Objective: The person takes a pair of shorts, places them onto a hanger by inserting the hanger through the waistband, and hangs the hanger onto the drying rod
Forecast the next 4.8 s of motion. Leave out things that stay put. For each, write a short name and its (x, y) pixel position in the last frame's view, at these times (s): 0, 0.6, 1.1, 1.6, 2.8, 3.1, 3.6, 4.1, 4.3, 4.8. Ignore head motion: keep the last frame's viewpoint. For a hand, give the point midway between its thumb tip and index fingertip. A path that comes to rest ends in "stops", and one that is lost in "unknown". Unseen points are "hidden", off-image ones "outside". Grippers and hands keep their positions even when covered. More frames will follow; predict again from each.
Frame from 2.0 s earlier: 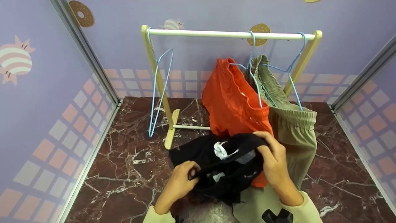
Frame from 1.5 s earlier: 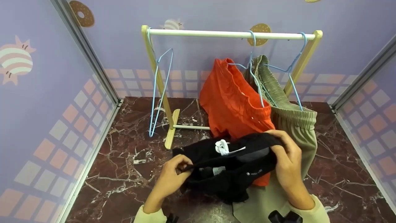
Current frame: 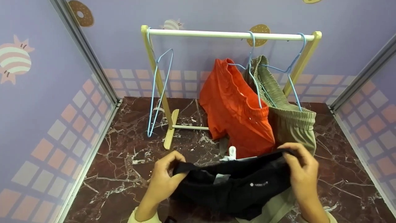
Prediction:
black shorts: (233, 186) (228, 189) (221, 190) (221, 192) (220, 195) (220, 195) (220, 195) (217, 195) stops
left hand: (186, 164) (188, 168) (193, 167) (194, 169) (197, 167) (197, 168) (196, 168) (196, 168) stops
right hand: (282, 147) (268, 156) (250, 164) (238, 167) (208, 139) (201, 137) (194, 133) (184, 131) (179, 129) (170, 122)

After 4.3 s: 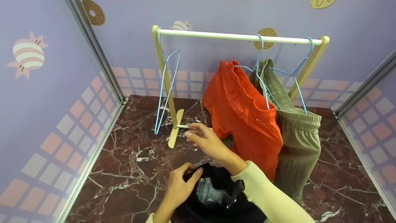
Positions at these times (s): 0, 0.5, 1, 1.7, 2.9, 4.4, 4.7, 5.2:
light blue wire hanger: (166, 83) (166, 83) (166, 83) (166, 83) (170, 84) (197, 79) (199, 81) (206, 86)
left hand: (200, 168) (197, 169) (196, 170) stops
right hand: (185, 128) (176, 121) (167, 118) (159, 116) (162, 117) (187, 128) (190, 130) (198, 138)

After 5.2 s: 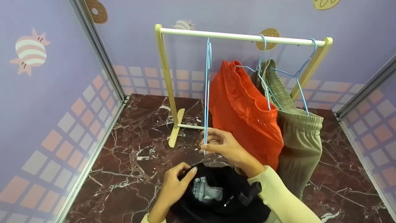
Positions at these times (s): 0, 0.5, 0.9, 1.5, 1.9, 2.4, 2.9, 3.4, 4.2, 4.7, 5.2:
light blue wire hanger: (208, 85) (215, 91) (212, 101) (212, 123) (213, 133) (213, 148) (221, 153) (228, 163) (239, 172) (247, 174) (243, 173)
left hand: (194, 168) (193, 168) (192, 165) (191, 163) (190, 161) (184, 157) (182, 155) (180, 154) (176, 153) (179, 156) (180, 158)
right hand: (199, 137) (213, 143) (223, 151) (232, 170) (242, 175) (255, 179) (259, 182) (273, 184) (289, 185) (295, 183) (296, 181)

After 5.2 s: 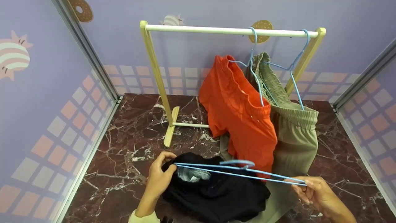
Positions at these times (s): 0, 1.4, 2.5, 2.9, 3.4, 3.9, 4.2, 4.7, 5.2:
light blue wire hanger: (239, 171) (235, 167) (225, 168) (223, 168) (222, 170) (226, 170) (222, 170) (209, 172) (205, 173)
left hand: (174, 158) (173, 157) (178, 156) (172, 152) (169, 151) (171, 150) (176, 152) (190, 156) (199, 161)
right hand: (292, 177) (296, 170) (287, 170) (284, 173) (286, 178) (293, 179) (285, 178) (274, 177) (267, 177)

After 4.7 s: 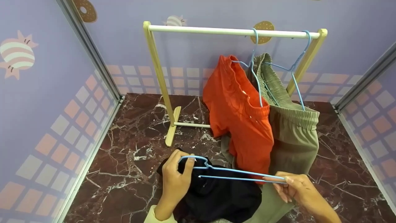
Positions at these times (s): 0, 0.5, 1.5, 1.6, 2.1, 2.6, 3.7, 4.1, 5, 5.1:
light blue wire hanger: (210, 171) (206, 172) (204, 175) (204, 175) (203, 175) (206, 176) (204, 177) (202, 175) (193, 172) (193, 172)
left hand: (191, 155) (200, 160) (202, 169) (203, 168) (201, 167) (204, 166) (197, 167) (194, 166) (182, 162) (182, 162)
right hand: (274, 177) (268, 177) (266, 173) (262, 174) (234, 175) (214, 174) (224, 179) (229, 173) (251, 167) (254, 166)

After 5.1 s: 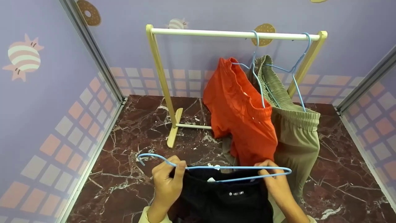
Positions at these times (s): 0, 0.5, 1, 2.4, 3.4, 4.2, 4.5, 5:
left hand: (183, 163) (182, 163) (182, 164) (187, 163) (195, 169) (191, 166) (193, 167) (196, 168)
right hand: (255, 167) (264, 163) (271, 160) (274, 159) (249, 162) (245, 173) (241, 175) (241, 174)

